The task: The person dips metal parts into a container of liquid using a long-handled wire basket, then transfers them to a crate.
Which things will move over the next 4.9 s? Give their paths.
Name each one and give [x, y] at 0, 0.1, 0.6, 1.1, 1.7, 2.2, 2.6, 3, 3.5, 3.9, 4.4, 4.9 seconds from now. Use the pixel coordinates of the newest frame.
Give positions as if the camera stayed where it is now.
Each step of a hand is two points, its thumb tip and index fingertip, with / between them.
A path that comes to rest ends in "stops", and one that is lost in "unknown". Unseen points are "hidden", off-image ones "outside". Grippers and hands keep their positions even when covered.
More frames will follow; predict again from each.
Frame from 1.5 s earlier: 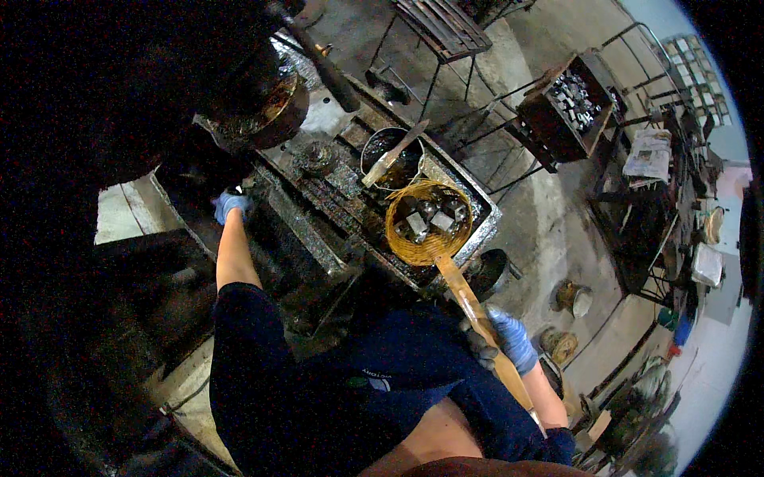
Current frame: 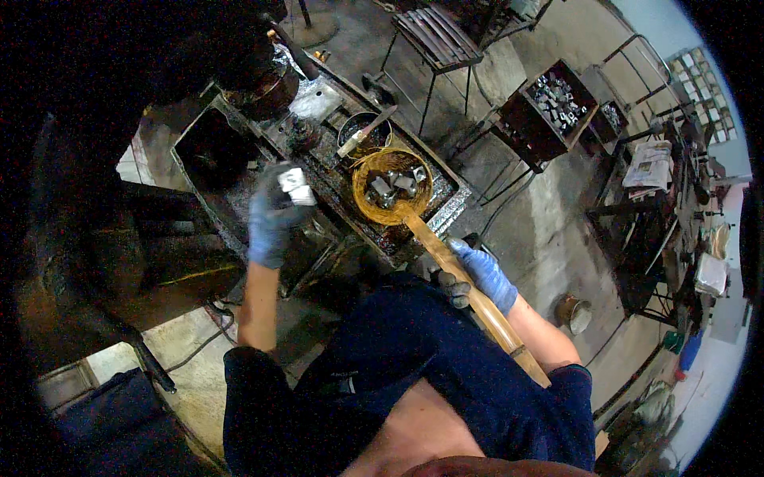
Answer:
long-handled wire basket: [400, 203] [403, 204] [398, 204] [397, 202] [396, 201] [395, 203] [403, 206] [396, 204] [397, 215] [408, 227] [396, 221] [391, 215]
handful of metal blocks: [295, 186] [365, 187] [379, 169] [379, 169] [379, 169] [379, 169] [379, 169] [379, 169] [379, 169] hidden hidden hidden
handful of metal blocks: hidden hidden hidden hidden hidden hidden hidden [245, 164] [334, 184] [382, 168] [389, 168] [389, 168]
left hand: [306, 198]/[291, 165] [366, 195]/[360, 168] [363, 193]/[363, 161] [262, 212]/[262, 206] [256, 175]/[250, 169] [263, 171]/[253, 160] [260, 168]/[252, 165] [245, 162]/[234, 162] [337, 199]/[327, 178] [390, 198]/[390, 169] [380, 209]/[393, 189] [378, 233]/[377, 222]
right hand: [455, 239]/[439, 266] [455, 236]/[438, 263] [456, 239]/[435, 256] [460, 242]/[441, 257] [464, 245]/[435, 270] [458, 249]/[432, 269] [463, 262]/[443, 274] [464, 261]/[440, 274] [469, 269]/[444, 286] [465, 257]/[436, 271] [466, 254]/[425, 282] [458, 289]/[436, 298]

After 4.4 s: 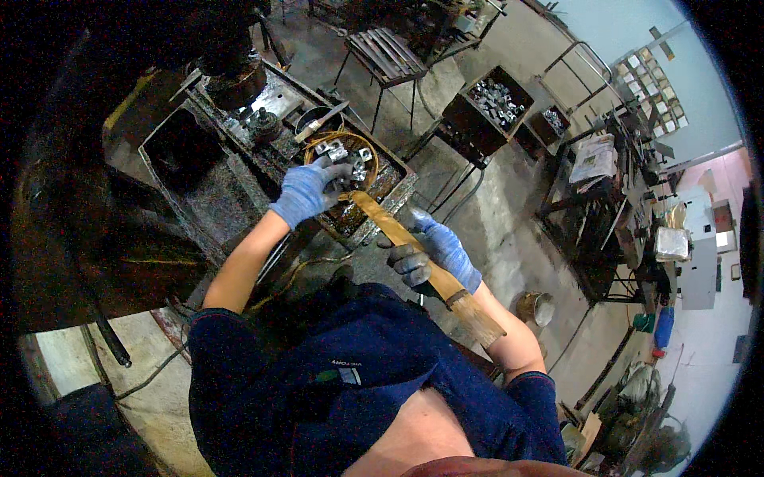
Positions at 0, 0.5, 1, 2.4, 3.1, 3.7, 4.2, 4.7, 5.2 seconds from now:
long-handled wire basket: [351, 182] [346, 180] [377, 194] [554, 412] [525, 412] [520, 423] [539, 412] [525, 413] [514, 417]
left hand: [335, 188]/[347, 168] [335, 206]/[333, 198] [411, 249]/[422, 248] [556, 385]/[555, 381] [548, 410]/[549, 412] [544, 412]/[546, 414] [549, 410]/[549, 412] [544, 406]/[546, 408] [550, 403]/[551, 404]
right hand: [417, 210]/[382, 239] [414, 243]/[394, 256] [431, 290]/[416, 307] [536, 437]/[529, 435] [506, 428]/[497, 420] [497, 431]/[480, 433] [512, 429]/[505, 419] [500, 432]/[492, 427] [500, 428]/[486, 429]

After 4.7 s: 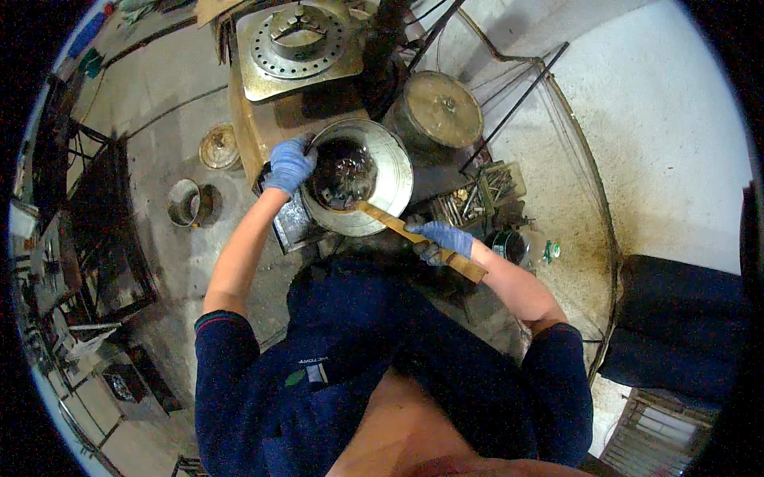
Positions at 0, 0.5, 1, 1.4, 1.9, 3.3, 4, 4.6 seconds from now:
long-handled wire basket: [353, 194] [362, 189] [351, 199] [360, 189] [358, 193] [351, 196] [331, 185] [352, 206]
round metal bucket: [357, 176] [353, 171] [358, 179] [355, 171] [356, 170] [358, 169] [345, 164] [341, 162]
left hand: [313, 152]/[311, 139] [308, 156]/[303, 145] [313, 154]/[310, 143] [307, 155]/[304, 144] [313, 153]/[309, 142] [310, 151]/[308, 140] [294, 153]/[292, 144] [289, 150]/[288, 142]
right hand: [408, 226]/[409, 242] [394, 207]/[405, 219] [385, 218]/[389, 234] [384, 222]/[391, 233] [385, 218]/[392, 234] [387, 208]/[383, 224] [370, 205]/[367, 220] [410, 279]/[404, 286]

